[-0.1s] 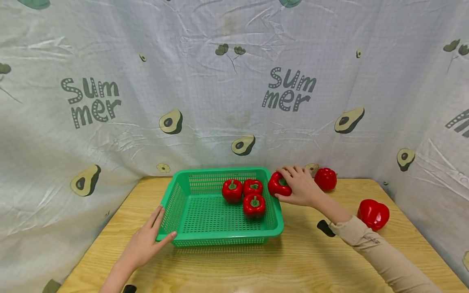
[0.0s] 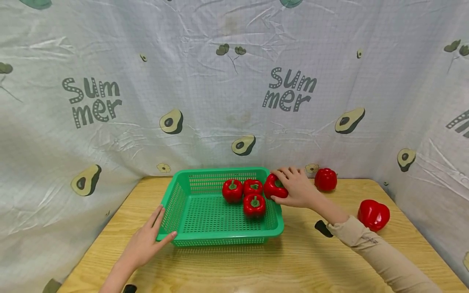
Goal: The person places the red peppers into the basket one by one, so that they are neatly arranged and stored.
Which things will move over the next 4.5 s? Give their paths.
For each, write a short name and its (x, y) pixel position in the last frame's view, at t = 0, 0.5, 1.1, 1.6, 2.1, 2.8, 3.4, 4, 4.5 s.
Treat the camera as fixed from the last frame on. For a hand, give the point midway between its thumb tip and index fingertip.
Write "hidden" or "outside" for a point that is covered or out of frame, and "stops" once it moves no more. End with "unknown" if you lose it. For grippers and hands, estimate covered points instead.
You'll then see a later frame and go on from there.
red bell pepper: (276, 186) (251, 194) (227, 190) (227, 198) (230, 203) (232, 208) stops
right hand: (268, 184) (242, 193) (219, 189) (218, 202) (220, 206) (223, 213) (227, 206) (244, 198) (282, 197)

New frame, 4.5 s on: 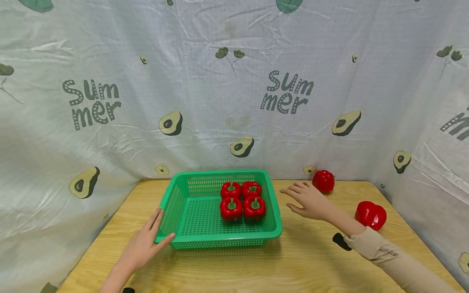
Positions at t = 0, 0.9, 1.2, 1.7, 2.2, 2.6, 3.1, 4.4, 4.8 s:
red bell pepper: (370, 216) (370, 216) (367, 218) (366, 219) (364, 221) (353, 212) (332, 207) (255, 182) (232, 178)
right hand: (280, 199) (354, 201) (362, 202) (357, 209) (351, 214) (339, 206) (321, 201) (243, 189) (219, 185)

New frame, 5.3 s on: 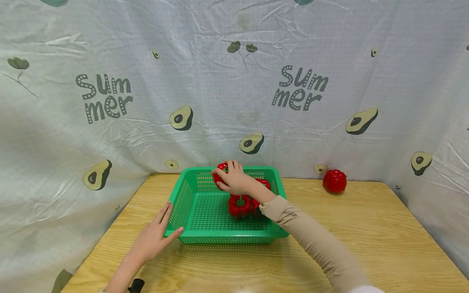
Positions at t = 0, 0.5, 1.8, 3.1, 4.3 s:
red bell pepper: (224, 176) (218, 184) (218, 189) stops
right hand: (211, 178) (206, 186) (210, 188) (298, 180) (326, 182)

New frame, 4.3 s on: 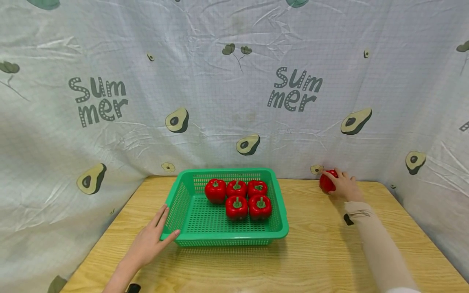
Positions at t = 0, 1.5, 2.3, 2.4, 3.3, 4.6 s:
red bell pepper: (329, 181) (325, 183) (309, 192) (307, 193) (278, 195) (215, 196)
right hand: (322, 182) (321, 183) (303, 194) (302, 195) (268, 194) (205, 199)

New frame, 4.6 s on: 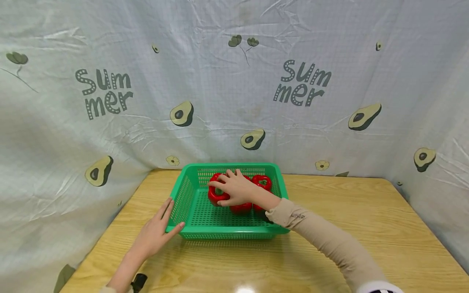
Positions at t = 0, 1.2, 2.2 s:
red bell pepper: (220, 191) (216, 202) (219, 203)
right hand: (210, 194) (206, 208) (234, 203)

